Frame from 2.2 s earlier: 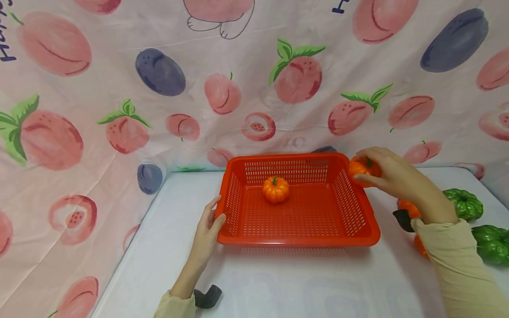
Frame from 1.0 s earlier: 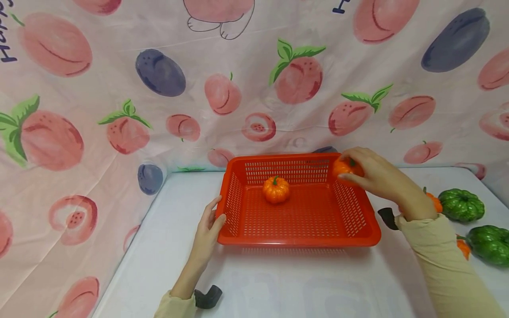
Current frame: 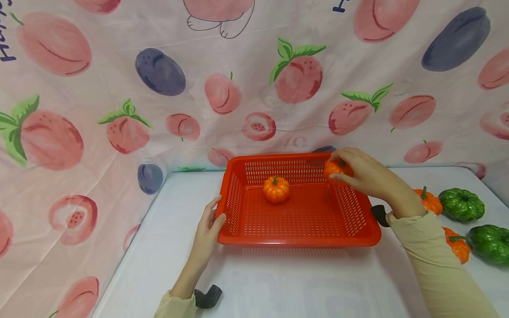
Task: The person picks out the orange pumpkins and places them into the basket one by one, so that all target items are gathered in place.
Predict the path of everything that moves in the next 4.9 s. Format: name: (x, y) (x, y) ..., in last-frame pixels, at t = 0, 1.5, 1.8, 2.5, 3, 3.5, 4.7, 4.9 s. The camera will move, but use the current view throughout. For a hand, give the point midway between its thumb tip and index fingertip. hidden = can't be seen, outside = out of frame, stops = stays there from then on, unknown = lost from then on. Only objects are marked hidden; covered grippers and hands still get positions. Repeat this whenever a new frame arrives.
small orange pumpkin: (338, 171) (319, 177) (316, 180) (311, 183) (309, 185) (305, 186) (304, 189) (305, 191)
right hand: (331, 171) (311, 178) (308, 180) (303, 180) (301, 181) (296, 182) stops

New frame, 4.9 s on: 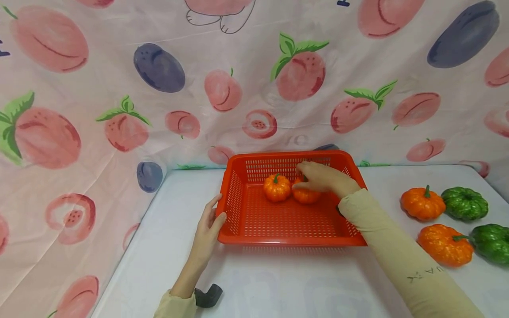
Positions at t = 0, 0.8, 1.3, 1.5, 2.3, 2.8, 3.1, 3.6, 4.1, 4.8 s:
right hand: (297, 183) (298, 178) (301, 178) (302, 177) (311, 178) (320, 179) (325, 180) (336, 184) (345, 186) (357, 192)

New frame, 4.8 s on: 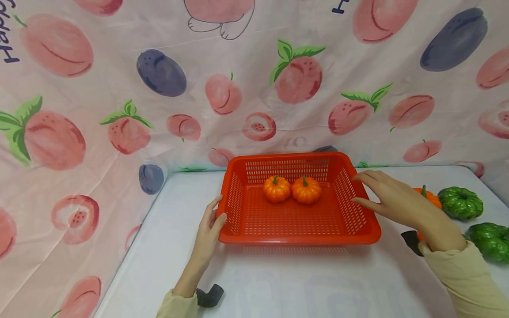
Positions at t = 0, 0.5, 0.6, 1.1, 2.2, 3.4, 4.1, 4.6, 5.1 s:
small orange pumpkin: (422, 237) (422, 237) (422, 237) (422, 237) (422, 237) (422, 237) (422, 237) (436, 243) (436, 241)
right hand: (354, 192) (363, 196) (365, 197) (372, 199) (387, 209) (406, 226) (411, 233) (413, 239) (416, 239)

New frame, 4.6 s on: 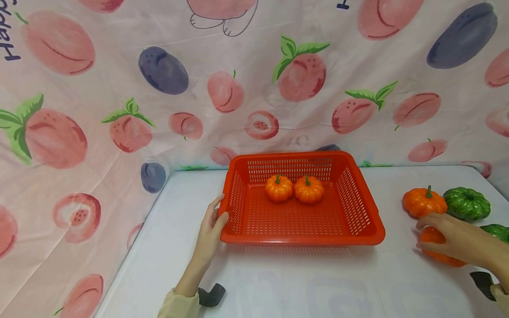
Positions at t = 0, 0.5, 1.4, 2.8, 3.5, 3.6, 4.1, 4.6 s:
small orange pumpkin: (445, 246) (444, 244) (434, 228) (416, 215) (408, 212) (408, 212) (400, 208) (395, 207)
right hand: (418, 240) (421, 240) (412, 228) (392, 213) (386, 209) (385, 208) (381, 206) (374, 207)

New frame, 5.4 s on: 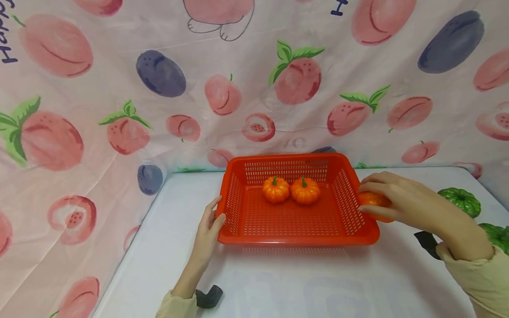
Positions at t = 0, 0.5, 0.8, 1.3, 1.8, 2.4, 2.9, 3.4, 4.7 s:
small orange pumpkin: (379, 204) (373, 202) (367, 202) (360, 201) (346, 201) (333, 201) (324, 201) (315, 203) (297, 209)
right hand: (361, 206) (354, 204) (348, 202) (342, 202) (328, 203) (317, 205) (308, 204) (301, 205) (283, 212)

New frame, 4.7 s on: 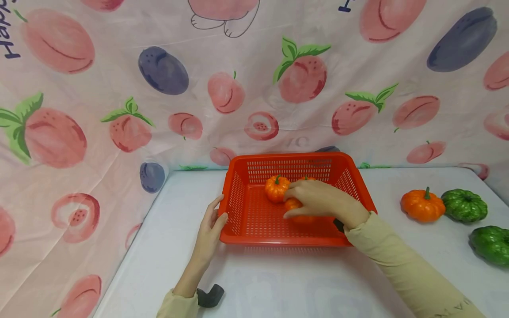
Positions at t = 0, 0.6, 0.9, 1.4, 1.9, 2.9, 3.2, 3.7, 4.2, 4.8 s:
small orange pumpkin: (301, 209) (294, 213) (290, 214) (285, 216) stops
right hand: (286, 212) (280, 214) (278, 216) (272, 218) (269, 219) (269, 216) (270, 215) (275, 206) (284, 201) (295, 195)

